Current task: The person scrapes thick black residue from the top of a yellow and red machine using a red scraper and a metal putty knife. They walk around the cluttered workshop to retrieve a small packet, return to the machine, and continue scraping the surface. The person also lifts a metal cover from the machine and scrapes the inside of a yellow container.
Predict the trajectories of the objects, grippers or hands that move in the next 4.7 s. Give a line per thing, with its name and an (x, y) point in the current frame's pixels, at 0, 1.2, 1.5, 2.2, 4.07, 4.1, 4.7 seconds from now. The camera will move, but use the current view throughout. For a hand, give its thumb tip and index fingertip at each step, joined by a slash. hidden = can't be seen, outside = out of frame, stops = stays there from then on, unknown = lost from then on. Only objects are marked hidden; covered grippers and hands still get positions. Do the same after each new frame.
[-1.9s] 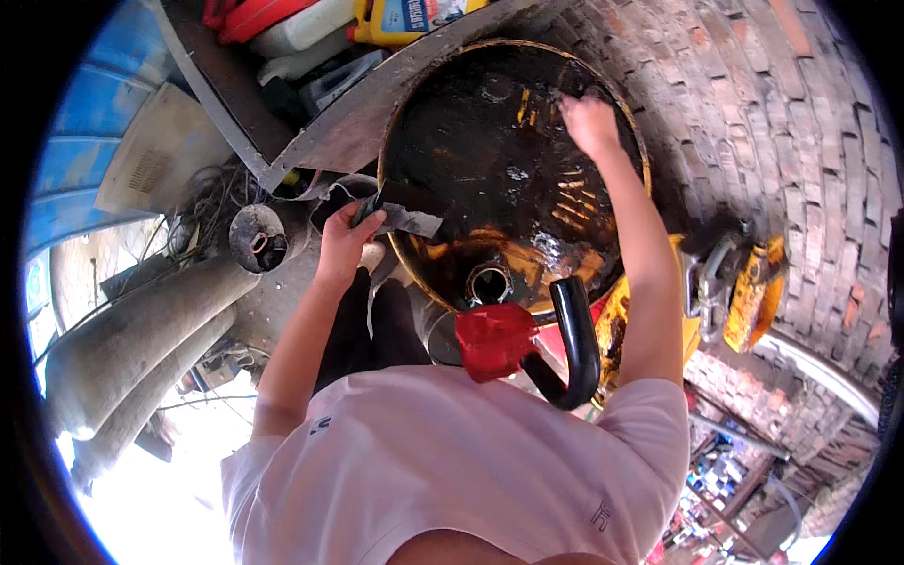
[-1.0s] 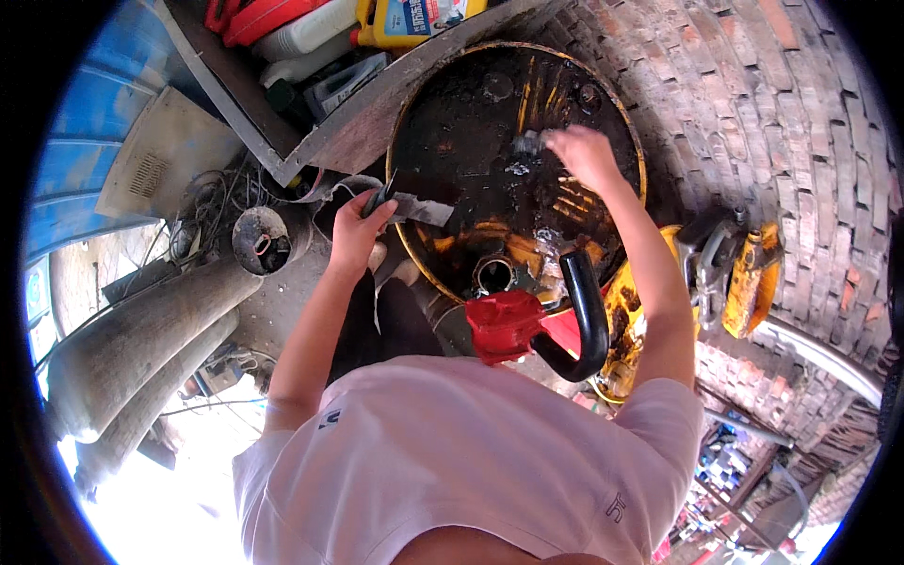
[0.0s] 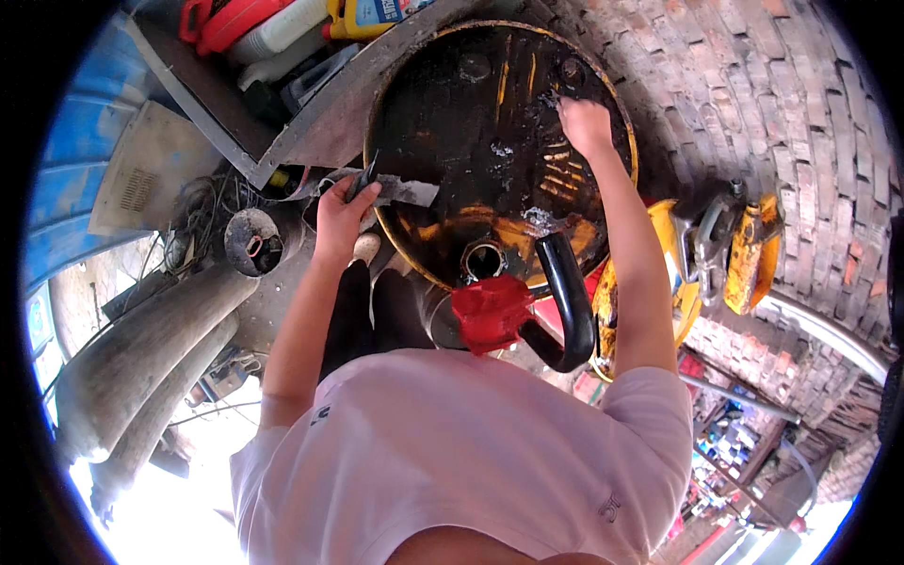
wide metal putty knife with dark handle: (397, 185) (405, 182) (386, 191) (400, 185) (400, 183) (394, 187) (375, 185)
small flat metal scraper: (557, 103) (570, 116) (600, 94) (577, 81) (564, 97) (561, 99) (544, 57)
left hand: (377, 186)/(376, 186) (385, 178)/(383, 175) (370, 185)/(368, 182) (382, 180)/(380, 184) (381, 180)/(379, 180) (376, 182)/(375, 182) (358, 191)/(356, 189)
right hand: (565, 108)/(568, 111) (583, 127)/(585, 132) (606, 96)/(605, 100) (579, 85)/(585, 91) (570, 107)/(570, 104) (572, 108)/(571, 103) (556, 68)/(554, 64)

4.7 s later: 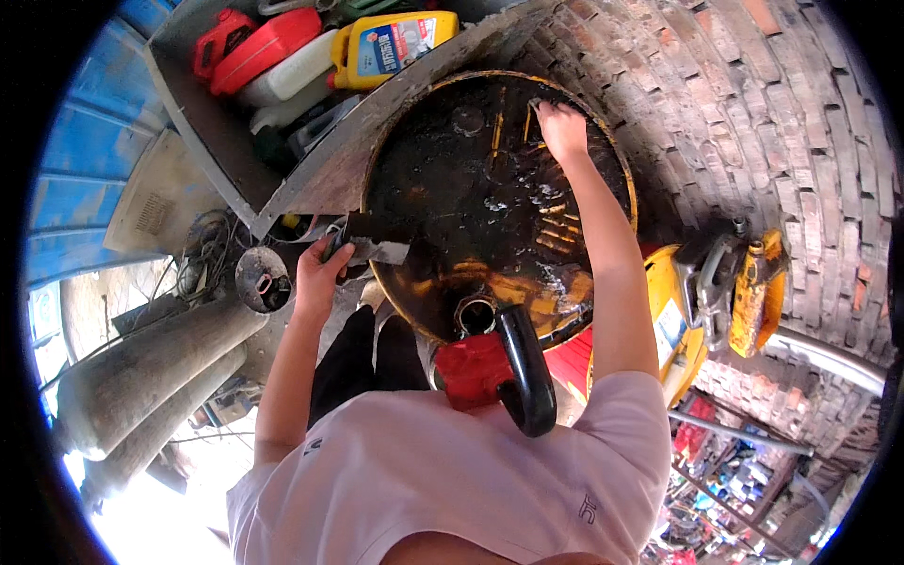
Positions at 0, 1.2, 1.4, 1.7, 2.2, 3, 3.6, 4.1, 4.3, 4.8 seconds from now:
wide metal putty knife with dark handle: (369, 242) (394, 257) (386, 261) (383, 255) (380, 261) (385, 266) (367, 252) (389, 259) stops
small flat metal scraper: (537, 106) (533, 115) (538, 92) (503, 163) (543, 138) (543, 193) (603, 155) (578, 177) (606, 153) (616, 91)
left hand: (352, 246)/(351, 244) (378, 255)/(376, 248) (369, 261)/(368, 253) (365, 259)/(366, 251) (359, 268)/(358, 259) (371, 265)/(371, 257) (346, 269)/(345, 270) (373, 260)/(373, 252) stops
right hand: (549, 117)/(547, 113) (538, 116)/(543, 115) (541, 96)/(544, 90) (518, 165)/(512, 154) (551, 143)/(557, 147) (552, 204)/(551, 204) (604, 159)/(606, 160) (580, 183)/(590, 183) (605, 153)/(610, 163) (620, 84)/(626, 93)

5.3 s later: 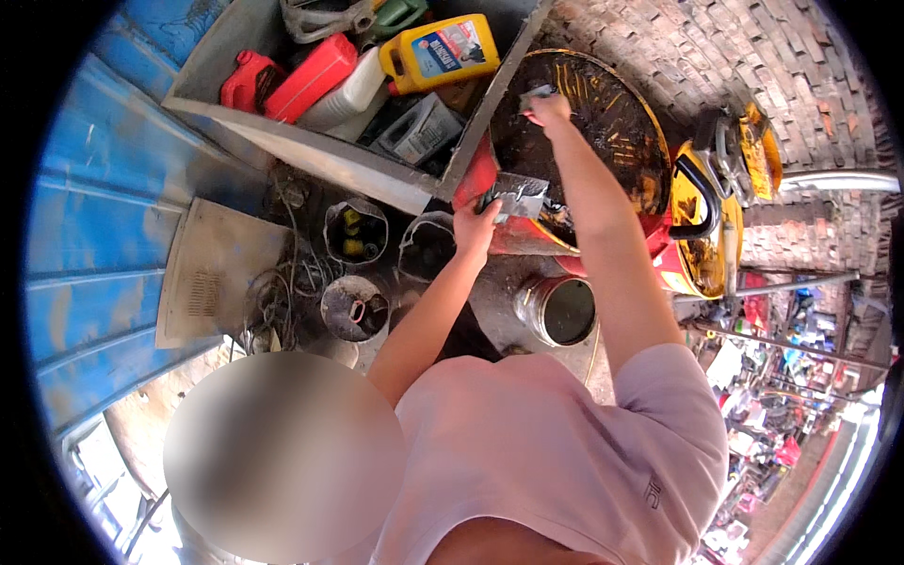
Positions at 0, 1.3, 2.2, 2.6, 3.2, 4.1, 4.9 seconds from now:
wide metal putty knife with dark handle: (514, 196) (513, 206) (506, 212) (510, 217) (495, 220) (515, 209) (509, 205)
small flat metal scraper: (535, 99) (547, 131) (567, 99) (505, 108) (520, 62) (582, 102) (571, 95)
left hand: (500, 204)/(497, 200) (497, 208)/(492, 208) (489, 217)/(486, 219) (496, 219)/(491, 220) (480, 224)/(477, 223) (498, 211)/(495, 210) (491, 207)/(490, 208)
right hand: (532, 101)/(533, 105) (555, 145)/(555, 142) (571, 108)/(571, 108) (508, 127)/(512, 126) (521, 78)/(523, 75) (592, 110)/(592, 114) (583, 101)/(582, 107)

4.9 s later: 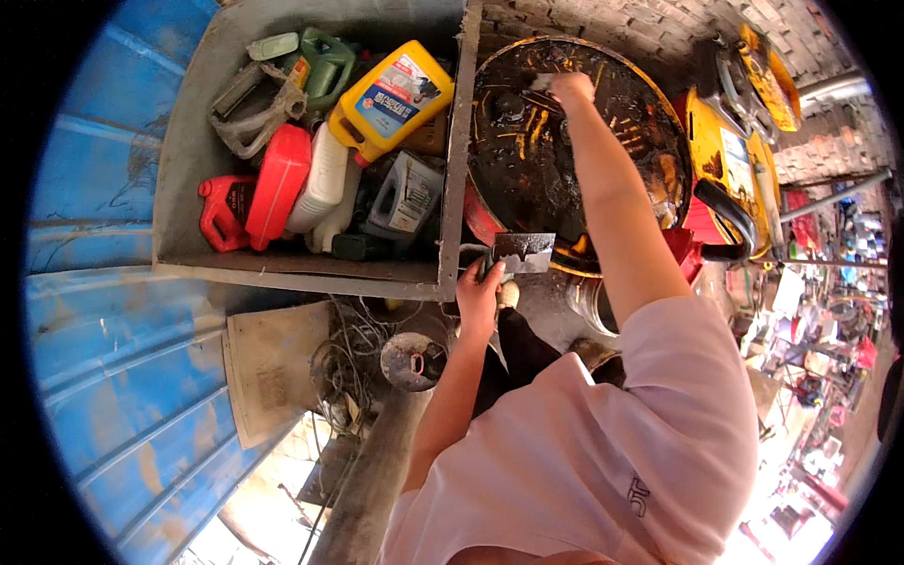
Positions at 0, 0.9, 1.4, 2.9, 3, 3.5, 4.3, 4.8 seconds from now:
wide metal putty knife with dark handle: (518, 254) (532, 249) (541, 251) (486, 145) (481, 147) (483, 156) (486, 172) (512, 176)
small flat metal scraper: (544, 83) (553, 98) (510, 137) (522, 216) (511, 209) (508, 178) (560, 133) (578, 143)
left hand: (500, 265)/(500, 264) (511, 257)/(511, 255) (523, 260)/(519, 254) (466, 159)/(457, 154) (460, 162)/(450, 157) (463, 171)/(452, 164) (464, 191)/(453, 183) (488, 188)/(484, 187)
right hand: (558, 84)/(561, 91) (564, 96)/(575, 106) (509, 135)/(523, 133) (533, 233)/(533, 229) (523, 228)/(524, 224) (514, 199)/(516, 194) (566, 153)/(568, 152) (577, 160)/(581, 161)

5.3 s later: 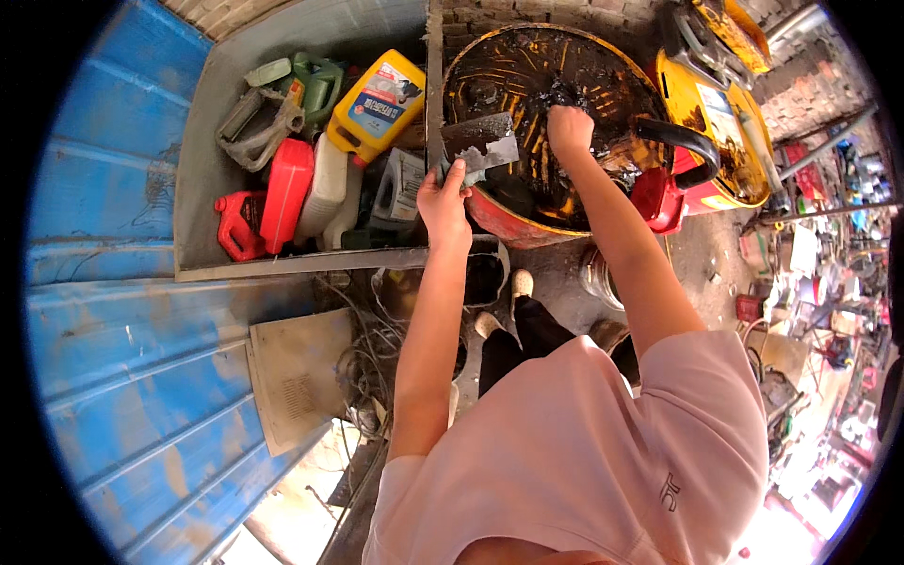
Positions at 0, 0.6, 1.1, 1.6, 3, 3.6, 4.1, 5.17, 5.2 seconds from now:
wide metal putty knife with dark handle: (477, 147) (529, 166) (526, 197) (519, 214) (530, 203) (524, 183) (523, 157) (539, 194) (540, 187)
small flat metal scraper: (559, 105) (540, 63) (519, 39) (477, 34) (522, 61) (565, 51) (589, 76) (645, 94) (654, 96)
left hand: (457, 162)/(453, 162) (515, 177)/(503, 176) (519, 212)/(515, 216) (517, 232)/(507, 232) (525, 222)/(518, 222) (519, 199)/(517, 201) (518, 174)/(510, 176) (531, 210)/(521, 210) (533, 207)/(523, 206)
right hand: (559, 121)/(560, 125) (554, 59)/(560, 53) (524, 35)/(526, 32) (485, 34)/(492, 36) (532, 57)/(533, 57) (578, 49)/(574, 53) (598, 76)/(597, 78) (655, 105)/(658, 101) (657, 107)/(659, 101)

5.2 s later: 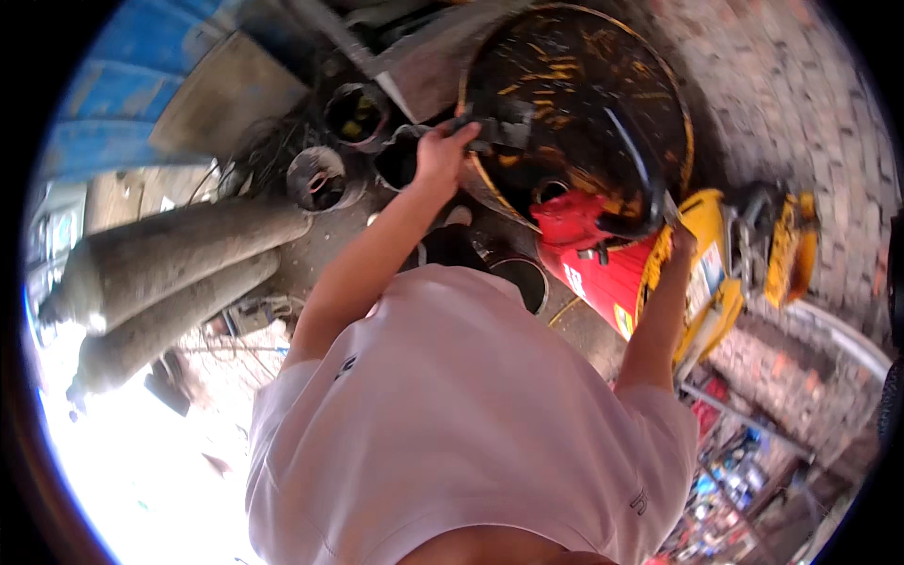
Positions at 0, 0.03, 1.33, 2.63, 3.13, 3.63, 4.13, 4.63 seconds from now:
wide metal putty knife with dark handle: (499, 126) (506, 122) (482, 125) (369, 509) (283, 487) (260, 482) (280, 468) (270, 482)
left hand: (478, 127)/(474, 122) (483, 127)/(479, 121) (467, 112)/(470, 114) (372, 507)/(375, 503) (285, 489)/(288, 487) (259, 482)/(266, 478) (272, 467)/(278, 464) (265, 480)/(273, 481)
right hand: (665, 223)/(672, 224) (665, 226)/(672, 226) (329, 465)/(336, 461) (202, 394)/(207, 393) (183, 387)/(187, 387) (198, 451)/(200, 448) (219, 439)/(221, 436) (278, 426)/(276, 412)

